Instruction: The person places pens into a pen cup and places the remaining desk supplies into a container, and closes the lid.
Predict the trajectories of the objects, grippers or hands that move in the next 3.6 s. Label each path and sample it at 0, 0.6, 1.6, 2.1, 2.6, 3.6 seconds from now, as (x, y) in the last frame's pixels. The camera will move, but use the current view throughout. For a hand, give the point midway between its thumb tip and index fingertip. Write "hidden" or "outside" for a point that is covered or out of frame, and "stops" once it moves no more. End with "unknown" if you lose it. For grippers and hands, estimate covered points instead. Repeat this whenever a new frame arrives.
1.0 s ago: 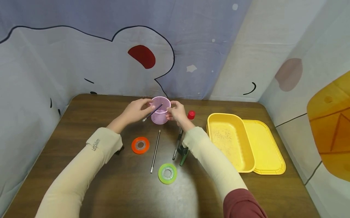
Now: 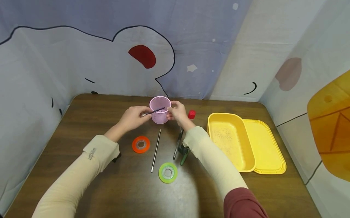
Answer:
black pencil: (156, 151) (156, 151) (156, 151) (156, 151) (154, 150) (152, 143)
left hand: (151, 113) (149, 110) (152, 135) (155, 144) (155, 150) (148, 147)

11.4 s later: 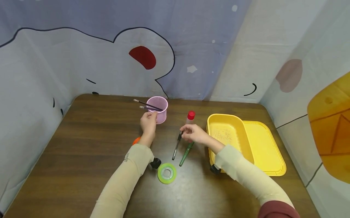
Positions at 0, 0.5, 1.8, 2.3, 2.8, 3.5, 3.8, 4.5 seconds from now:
green pen: (187, 151) (187, 151) (187, 151) (186, 153) (187, 151) (188, 150) (185, 140) (174, 99)
left hand: (154, 114) (148, 108) stops
right hand: (180, 133) (182, 138) (183, 147) (184, 145) (183, 147) (185, 147) (183, 137) (173, 97)

